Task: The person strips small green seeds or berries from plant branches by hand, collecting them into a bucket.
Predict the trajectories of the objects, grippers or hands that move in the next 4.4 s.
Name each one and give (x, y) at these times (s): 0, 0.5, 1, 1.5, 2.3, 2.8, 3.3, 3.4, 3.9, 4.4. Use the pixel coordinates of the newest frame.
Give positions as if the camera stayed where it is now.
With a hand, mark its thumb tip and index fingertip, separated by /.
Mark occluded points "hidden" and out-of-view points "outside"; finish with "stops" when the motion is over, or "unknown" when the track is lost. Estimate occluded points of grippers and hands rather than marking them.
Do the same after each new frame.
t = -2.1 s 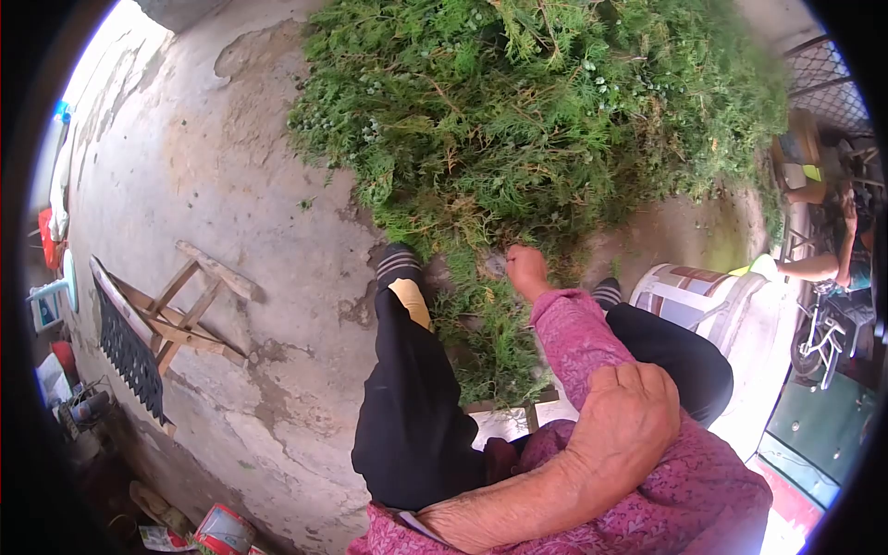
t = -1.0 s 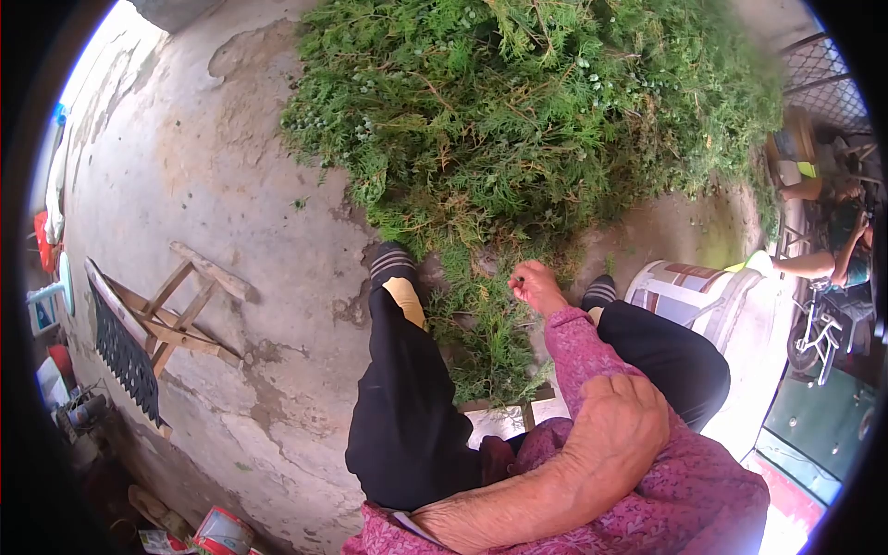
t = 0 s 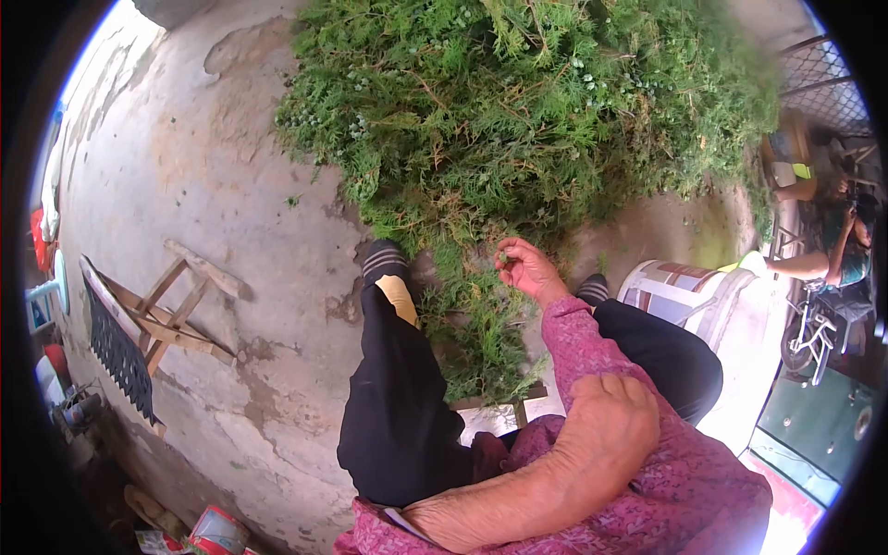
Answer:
handful of green cypress berries: (504, 258) (511, 284) (518, 308) (504, 246) (489, 271) (486, 260) (470, 258) (474, 256) (515, 273) (758, 317)
left hand: (625, 422)/(621, 408) (617, 420)/(612, 404) (618, 424)/(612, 404) (614, 415)/(606, 400) (617, 420)/(609, 393) (617, 421)/(606, 391) (614, 417)/(607, 389) (613, 417)/(606, 389) (625, 443)/(627, 427) (647, 440)/(652, 427)
right hand: (509, 249)/(508, 245) (492, 301)/(497, 294) (518, 293)/(514, 290) (488, 248)/(490, 250) (489, 268)/(492, 268) (482, 263)/(486, 254) (464, 263)/(473, 251) (467, 262)/(475, 254) (533, 269)/(515, 257) (764, 295)/(759, 293)

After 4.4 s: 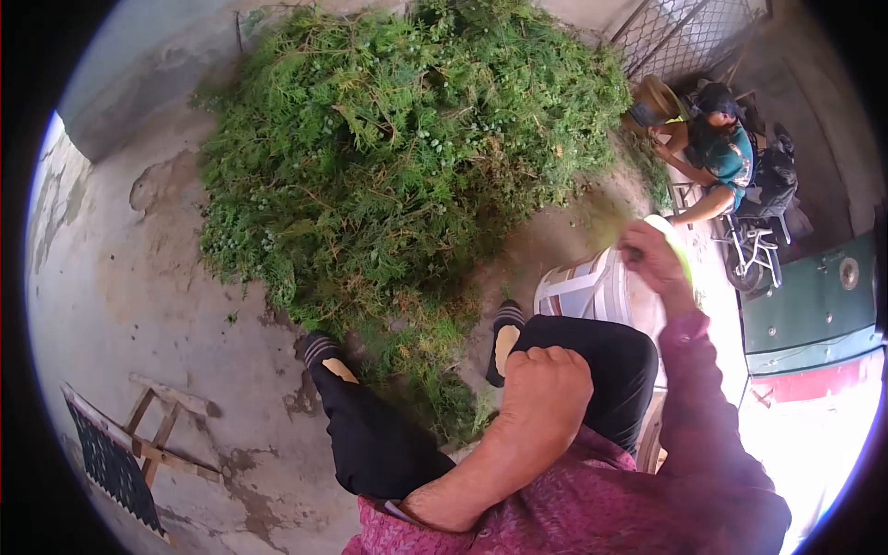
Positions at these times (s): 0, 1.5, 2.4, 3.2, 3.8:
small cypress berry cluster: hidden (465, 275) (476, 286) (539, 273) (538, 267)
left hand: (560, 382)/(558, 371) (529, 364)/(522, 338) (528, 358)/(523, 332) (537, 277)/(534, 266) (535, 267)/(522, 289)
right hand: (626, 234)/(623, 236) (460, 277)/(460, 281) (480, 285)/(480, 284) (543, 275)/(535, 277) (556, 245)/(527, 241)

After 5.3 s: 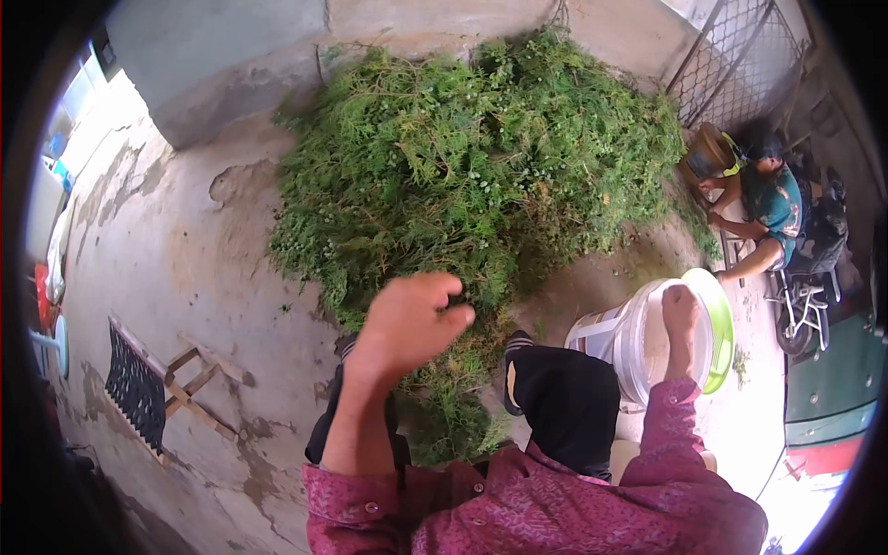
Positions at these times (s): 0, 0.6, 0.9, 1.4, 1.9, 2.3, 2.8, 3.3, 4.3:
handful of green cypress berries: hidden hidden hidden hidden (487, 356) hidden hidden hidden (434, 297)
left hand: (466, 311)/(456, 291) (278, 217)/(299, 213) (253, 217)/(275, 211) (253, 226)/(274, 222) (241, 234)/(267, 219) (252, 231)/(280, 217) (274, 228)/(307, 214) (290, 233)/(317, 222) (402, 315)/(393, 323)
right hand: (665, 292)/(671, 288) (477, 294)/(472, 282) (455, 316)/(456, 308) (451, 382)/(450, 381) (484, 336)/(485, 345) (468, 382)/(468, 386) (459, 358)/(462, 346) (470, 350)/(471, 347) (420, 308)/(419, 299)

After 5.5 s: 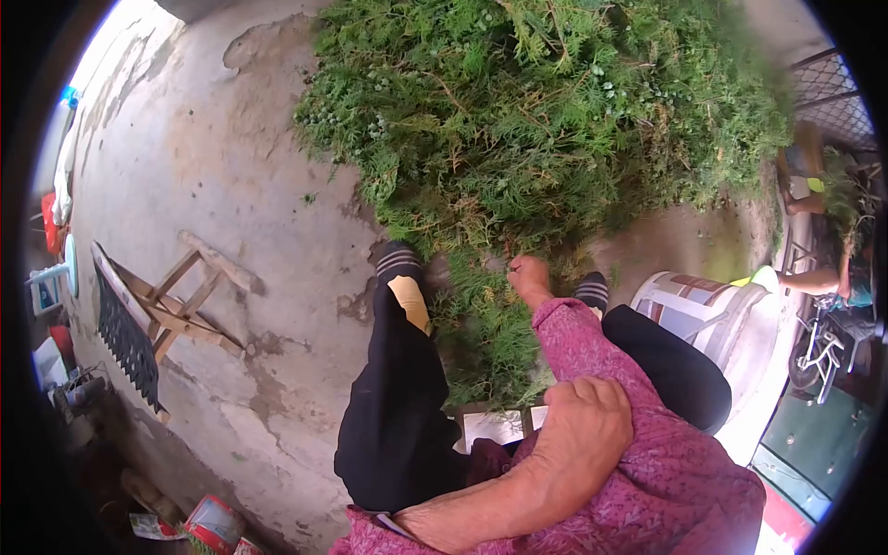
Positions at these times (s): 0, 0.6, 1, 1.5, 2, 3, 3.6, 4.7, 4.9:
handful of green cypress berries: hidden (556, 278) (554, 290) (552, 301) hidden hidden hidden hidden hidden
cypress sprig with berries: hidden hidden hidden hidden hidden hidden (496, 302) (808, 291) (802, 288)
left hand: (594, 418)/(596, 394) (610, 435)/(610, 420) (606, 432)/(604, 412) (608, 432)/(607, 405) (602, 442)/(599, 416) (593, 449)/(593, 410) (587, 450)/(578, 431) (747, 337)/(749, 295) (794, 307)/(778, 289)
right hand: (510, 274)/(515, 266) (559, 272)/(559, 265) (559, 258)/(563, 256) (556, 290)/(555, 289) (536, 252)/(536, 255) (515, 321)/(517, 323) (497, 304)/(511, 303) (811, 290)/(803, 298) (808, 299)/(802, 299)

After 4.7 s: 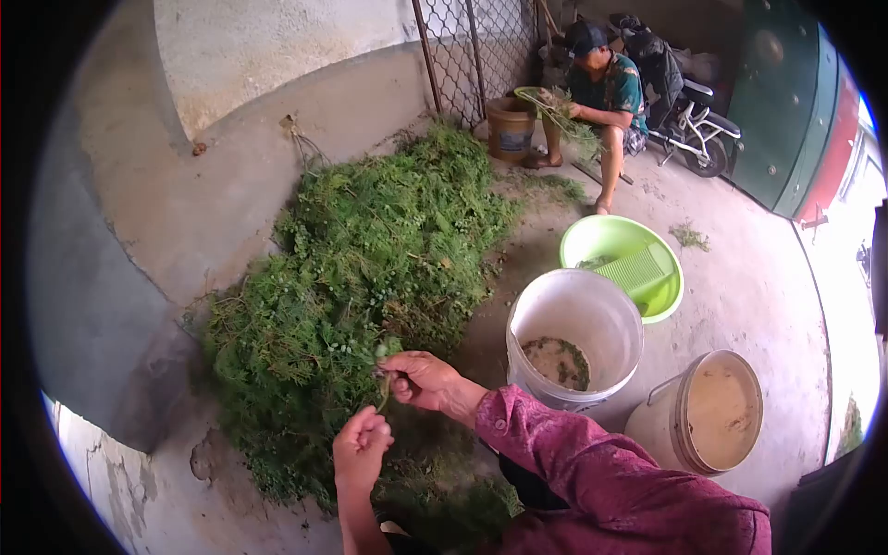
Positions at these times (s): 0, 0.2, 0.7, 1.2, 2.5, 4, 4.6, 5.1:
cypress sprig with berries: (382, 364) (366, 378) (366, 374) (361, 397) (351, 419) hidden hidden hidden
left hand: (381, 426)/(373, 408) (359, 398)/(367, 393) (350, 403)/(357, 391) (349, 412)/(354, 412) (340, 426)/(342, 428) (403, 484)/(391, 461) (239, 456)/(249, 448) (254, 466)/(264, 458)
right hand: (383, 359)/(389, 366) (367, 380)/(367, 384) (367, 379)/(371, 382) (360, 409)/(360, 405) (360, 433)/(346, 425) (455, 302)/(454, 296) (412, 372)/(413, 352) (387, 419)/(415, 409)

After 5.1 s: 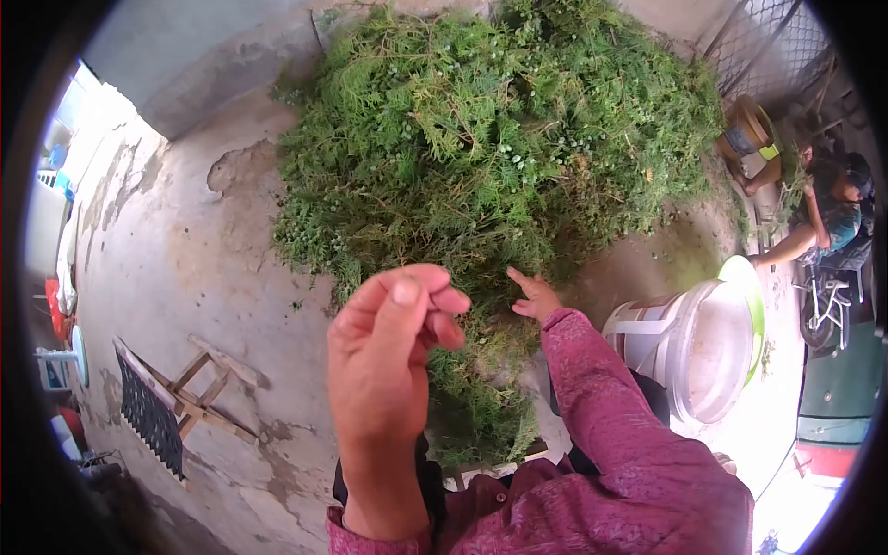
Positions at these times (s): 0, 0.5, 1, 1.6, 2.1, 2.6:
bunch of cypress branches: (493, 271) (408, 207) (427, 206) stops
left hand: (405, 280)/(438, 273) (412, 313)/(441, 301) (531, 376)/(539, 361) (590, 465)/(583, 440) (560, 500)/(562, 461) (552, 503)/(551, 455)
right hand: (511, 271)/(532, 279) (393, 213)/(399, 214) (452, 209)/(456, 211) (474, 346)/(481, 338) (491, 359)/(490, 353) (482, 307)/(480, 305)

